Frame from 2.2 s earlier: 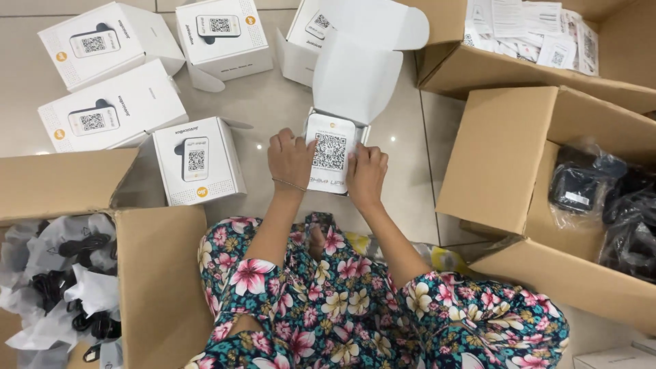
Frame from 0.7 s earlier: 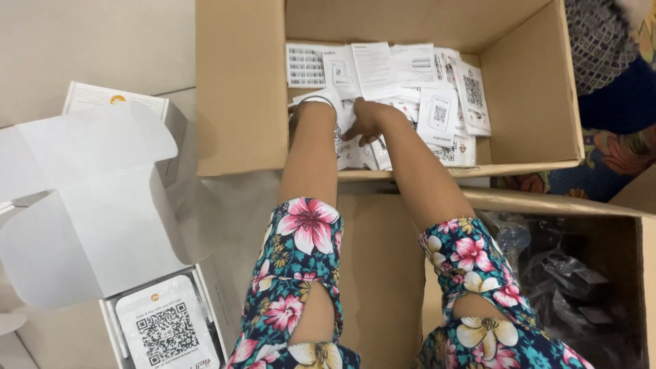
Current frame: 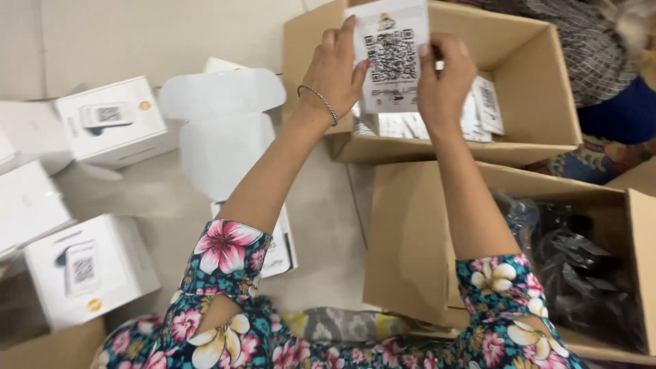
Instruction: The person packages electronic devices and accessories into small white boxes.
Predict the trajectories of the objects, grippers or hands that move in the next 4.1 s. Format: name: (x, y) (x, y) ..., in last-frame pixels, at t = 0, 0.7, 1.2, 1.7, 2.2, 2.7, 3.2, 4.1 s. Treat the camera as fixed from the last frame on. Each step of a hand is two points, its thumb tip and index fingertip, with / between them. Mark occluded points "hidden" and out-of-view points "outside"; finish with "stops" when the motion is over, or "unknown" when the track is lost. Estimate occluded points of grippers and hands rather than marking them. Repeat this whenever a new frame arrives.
small white product box: (238, 193) (238, 193) (255, 211) (259, 233) (270, 248) (278, 226) (268, 245) (276, 245)
QR code card packet: (390, 55) (281, 235) (270, 244) (270, 244) hidden hidden hidden hidden
left hand: (364, 64)/(349, 13) (275, 226)/(245, 207) (187, 128)/(235, 139) (252, 221)/(245, 196) (255, 277)/(262, 223) (263, 225)/(247, 211) (229, 217)/(239, 195) (283, 260)/(249, 227)
right hand: (422, 47)/(425, 45) (306, 221)/(297, 199) (308, 135)/(297, 136) (303, 220)/(290, 194) (313, 268)/(304, 240) (305, 211)/(308, 203) (326, 210)/(315, 188) (307, 240)/(314, 218)

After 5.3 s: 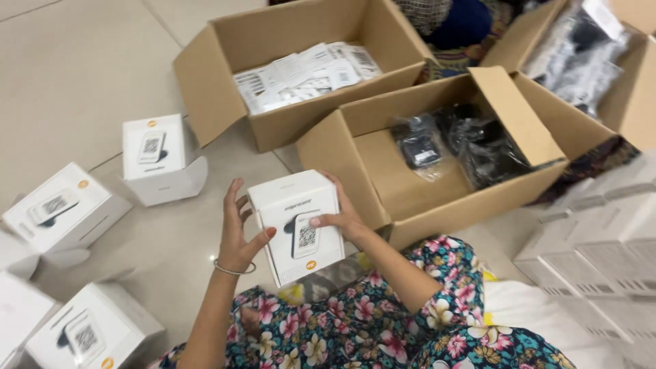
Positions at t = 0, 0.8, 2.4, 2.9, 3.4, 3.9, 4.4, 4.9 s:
small white product box: (297, 225) outside hidden (567, 278) hidden hidden hidden hidden
small white product box: (160, 159) (160, 159) (160, 159) (160, 159) (167, 160) (117, 172) (159, 205) (191, 231)
left hand: (278, 230)/(249, 184) outside outside (259, 163)/(245, 151) (165, 202)/(161, 210) (105, 189)/(118, 198) (172, 218)/(137, 167) (208, 258)/(178, 198)
right hand: (313, 227)/(318, 171) outside unknown

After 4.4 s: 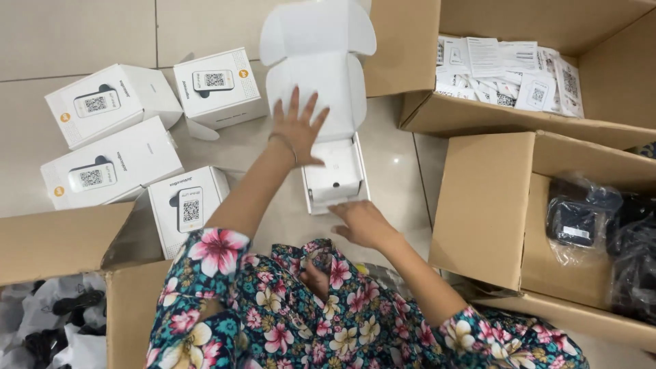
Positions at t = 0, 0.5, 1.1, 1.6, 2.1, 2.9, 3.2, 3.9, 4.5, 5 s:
small white product box: (330, 149) (337, 184) (326, 160) stops
plastic-wrapped QR speaker device: (572, 222) (572, 222) (555, 219) (545, 211) (577, 224) (383, 235) (379, 246) (343, 171) (339, 183) (337, 180)
left hand: (327, 163)/(325, 102) (326, 209)/(332, 144) (546, 220)/(528, 201) (533, 221)/(514, 213) (526, 229)/(603, 172) (377, 205)/(374, 211) (374, 223)/(377, 206) (328, 139)/(314, 139) (322, 144)/(305, 136) (336, 209)/(308, 146)
right hand: (336, 229)/(331, 206) (358, 204)/(359, 154) (561, 223)/(572, 224) (535, 230)/(537, 232) (627, 189)/(610, 193) (397, 208)/(405, 196) (404, 209)/(396, 210) (353, 136)/(360, 145) (345, 145)/(352, 140) (345, 160)/(352, 139)

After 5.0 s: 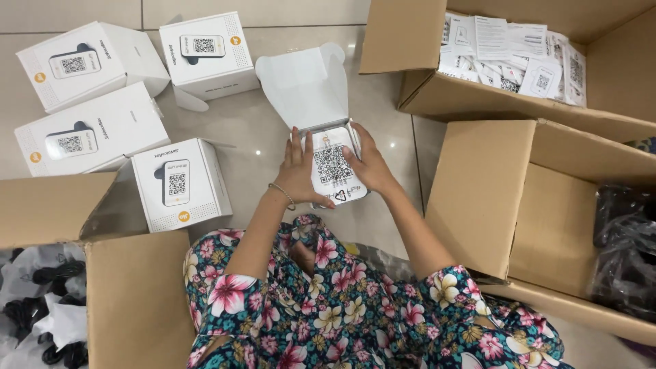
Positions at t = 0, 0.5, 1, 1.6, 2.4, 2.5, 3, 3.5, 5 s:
small white product box: (324, 135) (324, 135) (324, 135) (324, 135) (324, 135) (324, 135) (323, 136) (331, 166) (340, 185)
plastic-wrapped QR speaker device: (334, 166) (335, 166) (295, 172) (295, 172) hidden hidden hidden hidden hidden
QR code card packet: hidden hidden (476, 56) (444, 44) (331, 161) (328, 163) (328, 163) (328, 163) hidden
left hand: (331, 196)/(306, 129) (339, 203)/(323, 128) (472, 24)/(468, 17) (415, 24)/(400, 22) (327, 140)/(305, 148) (311, 125)/(292, 138) (299, 134)/(285, 98) (314, 174)/(301, 129) (311, 204)/(315, 165)
right hand: (344, 145)/(352, 124) (335, 157)/(351, 126) (489, 24)/(487, 17) (448, 20)/(441, 12) (354, 123)/(369, 115) (366, 114)/(372, 111) (363, 126)/(358, 94) (356, 176)/(350, 120) (355, 197)/(372, 164)

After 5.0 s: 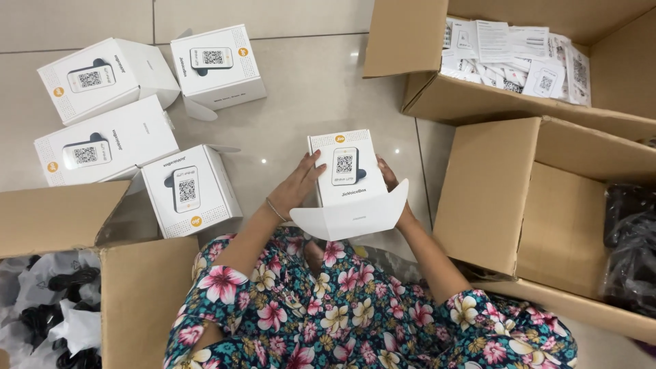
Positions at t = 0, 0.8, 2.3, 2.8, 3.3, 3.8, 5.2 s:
small white product box: (348, 182) (358, 146) (361, 156) (362, 167) (365, 162) (360, 160) (378, 144)
left hand: (322, 203)/(325, 165) (337, 134)/(327, 128) (331, 135)/(330, 114) (342, 202)/(335, 127) (347, 191)/(339, 165) (358, 187)/(334, 163) (347, 161)/(370, 128)
right hand: (364, 197)/(379, 163) (376, 135)/(380, 127) (398, 132)/(392, 116) (392, 168)/(394, 131) (375, 194)/(387, 163) (364, 188)/(376, 156) (365, 175)/(378, 120)

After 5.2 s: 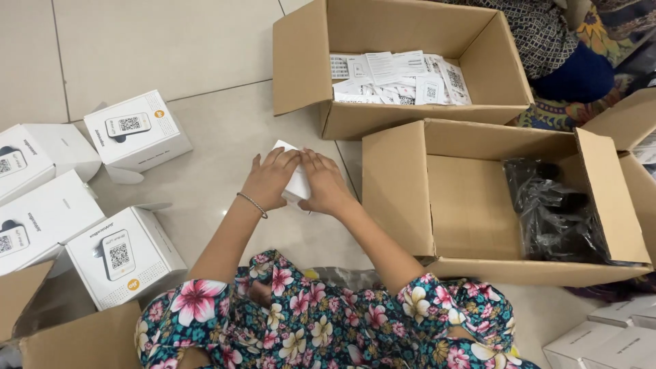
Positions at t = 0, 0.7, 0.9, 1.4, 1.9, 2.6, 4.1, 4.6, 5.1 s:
small white product box: (294, 176) (298, 185) (299, 184) (300, 186) (304, 188) (305, 190) (375, 207) outside outside
left hand: (282, 197)/(296, 162) (287, 206)/(295, 156) (287, 208)/(294, 157) (292, 210)/(297, 163) (295, 212)/(298, 169) (300, 213)/(296, 169) (354, 240)/(361, 155) outside/(515, 356) outside
right hand: (301, 206)/(301, 154) (311, 211)/(303, 157) (313, 213)/(303, 159) (317, 213)/(307, 164) (320, 214)/(307, 164) (322, 212)/(305, 168) (411, 238)/(403, 168) outside outside

